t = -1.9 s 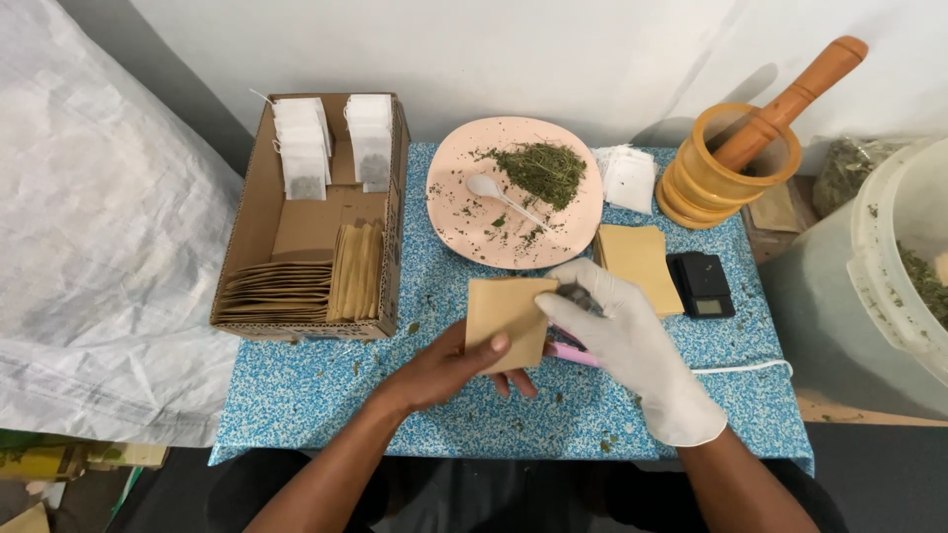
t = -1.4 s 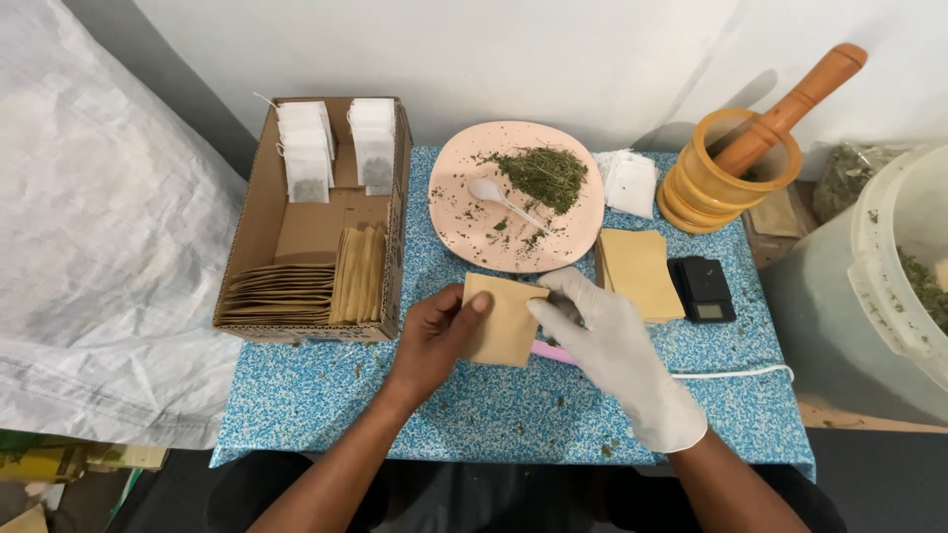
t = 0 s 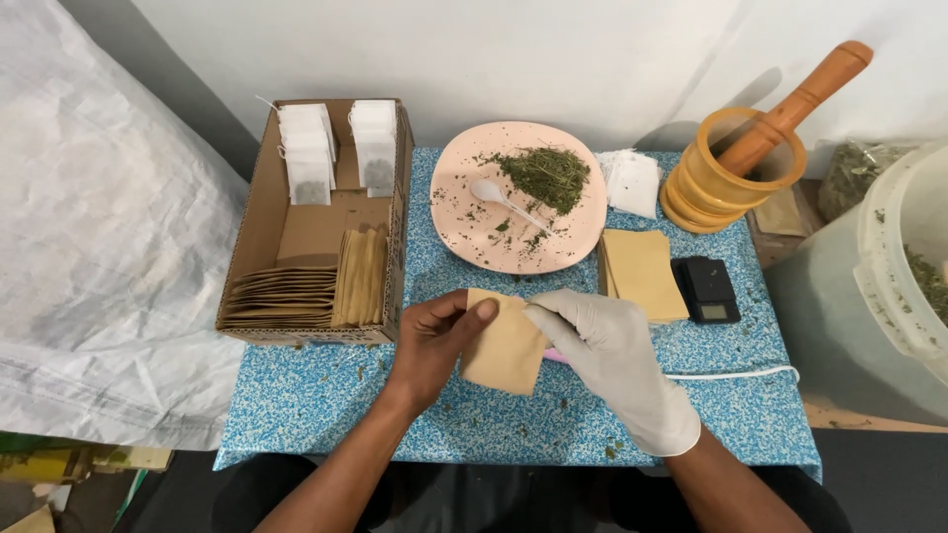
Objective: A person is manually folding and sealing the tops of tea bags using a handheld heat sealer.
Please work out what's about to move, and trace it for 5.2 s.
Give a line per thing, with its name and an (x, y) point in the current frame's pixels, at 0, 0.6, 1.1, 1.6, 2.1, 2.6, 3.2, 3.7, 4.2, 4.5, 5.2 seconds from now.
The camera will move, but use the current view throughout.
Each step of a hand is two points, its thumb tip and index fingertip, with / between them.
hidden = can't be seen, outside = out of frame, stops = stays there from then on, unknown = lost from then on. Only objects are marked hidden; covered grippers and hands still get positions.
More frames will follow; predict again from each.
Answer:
brown paper tea pouch: (505, 342) (511, 335) (483, 304) (479, 301) (477, 301) (481, 302) (509, 332) (513, 336) (514, 339) (514, 339) (506, 337)
pink handheld heat sealer: (557, 352) (557, 352) (557, 352) (537, 334) (545, 336) (588, 295) (544, 302) (549, 298) (551, 299) (547, 301) (534, 307)
left hand: (492, 302)/(503, 306) (507, 321)/(510, 325) (474, 290)/(479, 295) (464, 287)/(470, 295) (463, 287)/(471, 293) (465, 295)/(475, 295) (497, 326)/(506, 310) (498, 328)/(509, 311) (501, 330)/(510, 311) (501, 333)/(510, 311) (494, 326)/(505, 299)
right hand: (532, 309)/(513, 319) (527, 309)/(515, 329) (549, 343)/(564, 295) (531, 352)/(553, 304) (541, 357)/(554, 318) (614, 314)/(584, 256) (553, 343)/(544, 297) (544, 338)/(536, 310) (544, 338)/(537, 316) (542, 337)/(543, 321) (531, 339)/(533, 309)

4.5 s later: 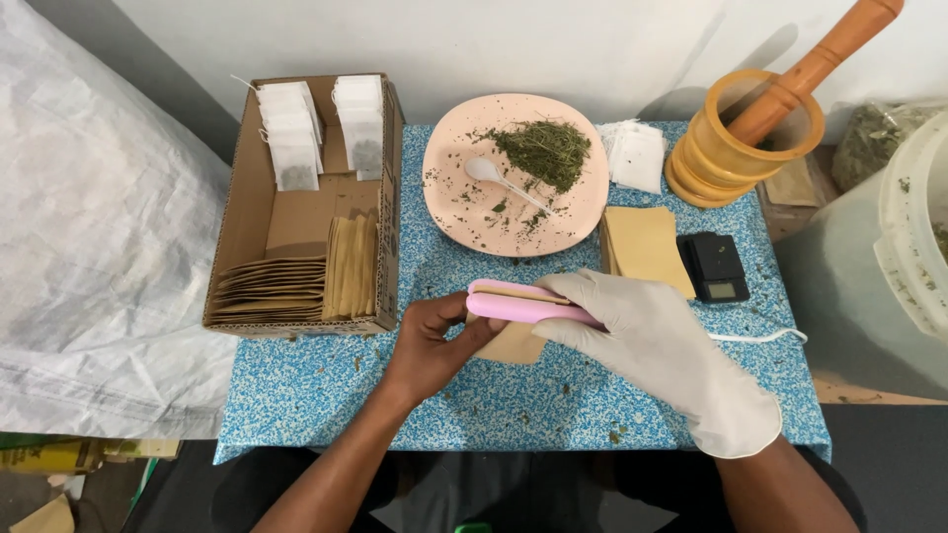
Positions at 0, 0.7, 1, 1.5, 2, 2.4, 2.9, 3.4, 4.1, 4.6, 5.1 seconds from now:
left hand: (498, 323)/(507, 299) (489, 317)/(501, 287) (490, 313)/(502, 286) (488, 313)/(498, 285) (493, 310)/(502, 310) (495, 307)/(506, 307) (514, 334)/(519, 315) (514, 339)/(521, 327) (489, 324)/(497, 339) (504, 321)/(514, 299) (496, 314)/(503, 286)
right hand: (539, 328)/(541, 310) (528, 329)/(531, 297) (529, 326)/(524, 298) (526, 326)/(533, 314) (539, 318)/(530, 285) (538, 322)/(527, 281) (537, 322)/(524, 284) (537, 322)/(522, 285) (538, 324)/(523, 287) (534, 324)/(519, 289) (525, 326)/(514, 292)

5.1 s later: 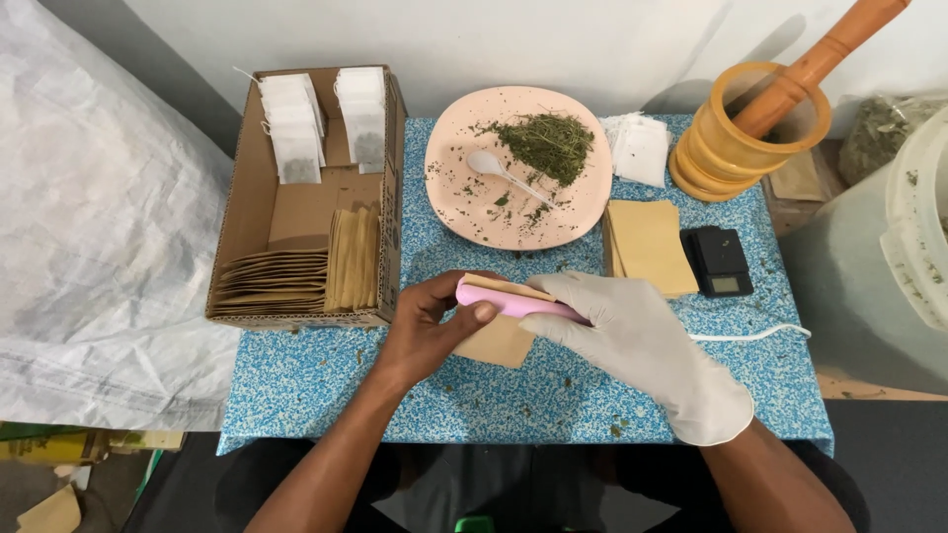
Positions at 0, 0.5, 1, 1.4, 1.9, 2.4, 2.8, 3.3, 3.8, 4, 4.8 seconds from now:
left hand: (496, 308)/(504, 279) (493, 306)/(502, 282) (492, 304)/(501, 284) (502, 303)/(512, 279) (491, 304)/(497, 316) (494, 303)/(500, 318) (496, 303)/(504, 315) (499, 298)/(511, 293) (489, 294)/(503, 271) (491, 294)/(503, 272) (482, 293)/(493, 271)
right hand: (525, 320)/(515, 286) (525, 318)/(513, 287) (528, 319)/(517, 288) (530, 316)/(522, 290) (534, 308)/(527, 295) (529, 308)/(522, 286) (530, 307)/(524, 278) (527, 310)/(518, 280) (525, 313)/(517, 280) (525, 313)/(517, 280) (525, 310)/(513, 263)

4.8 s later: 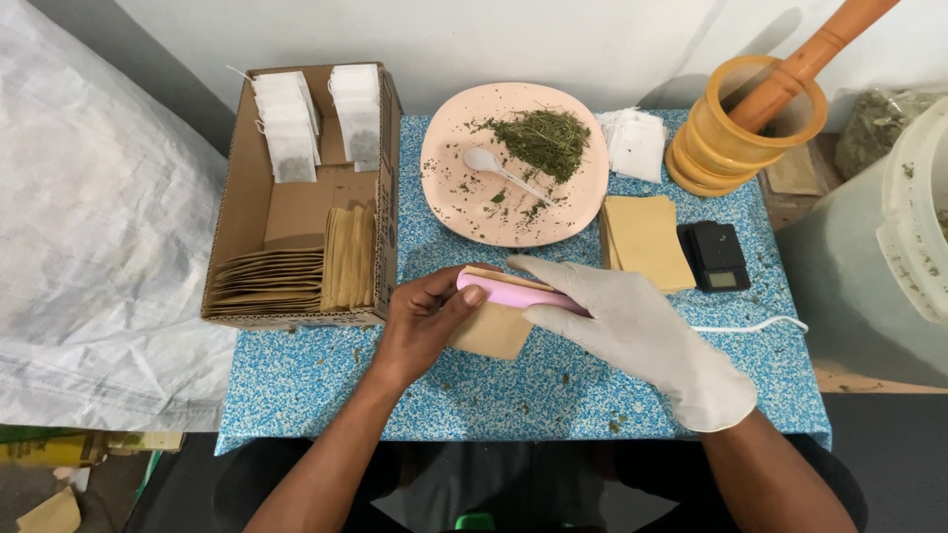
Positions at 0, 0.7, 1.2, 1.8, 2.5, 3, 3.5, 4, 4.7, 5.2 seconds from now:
brown paper tea pouch: (493, 317) (493, 319) (495, 317) (496, 315) (494, 319) (501, 332) (513, 354) (516, 369) (520, 364) (523, 354)
pink handheld heat sealer: (521, 293) (522, 295) (521, 294) (524, 293) (522, 294) (526, 303) (533, 320) (533, 334) (536, 331) (540, 321)
left hand: (481, 289)/(492, 267) (477, 282)/(487, 266) (482, 288)/(488, 269) (485, 287)/(494, 268) (482, 289)/(495, 266) (491, 305)/(498, 270) (507, 329)/(528, 302) (508, 349)/(543, 322) (513, 344)/(547, 325) (504, 336)/(526, 316)
right hand: (524, 306)/(512, 259) (535, 305)/(488, 262) (526, 308)/(473, 269) (527, 310)/(515, 266) (526, 307)/(512, 272) (531, 317)/(512, 282) (543, 333)/(523, 305) (538, 345)/(528, 330) (532, 338)/(554, 345) (543, 334)/(536, 325)

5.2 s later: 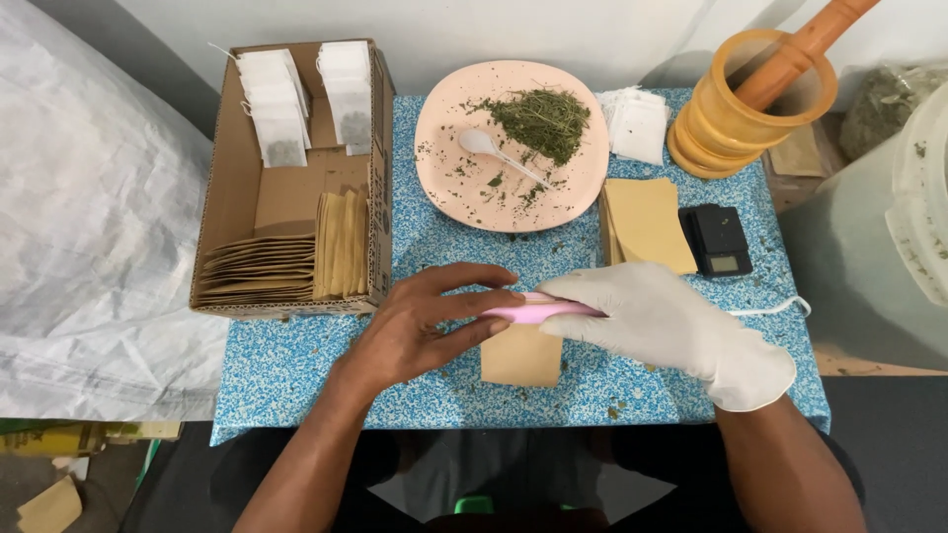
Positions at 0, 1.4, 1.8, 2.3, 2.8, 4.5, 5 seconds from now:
brown paper tea pouch: (521, 343) (508, 296) stops
pink handheld heat sealer: (538, 309) (538, 267) (537, 267) (538, 266) (538, 264) hidden hidden
left hand: (501, 325)/(524, 305) (476, 285)/(497, 299) (485, 281)/(512, 271) (483, 283)/(508, 266) (479, 293)/(495, 271) (506, 313)/(516, 262) (507, 313)/(515, 262)
right hand: (542, 323)/(534, 313) (544, 292)/(531, 249) stops

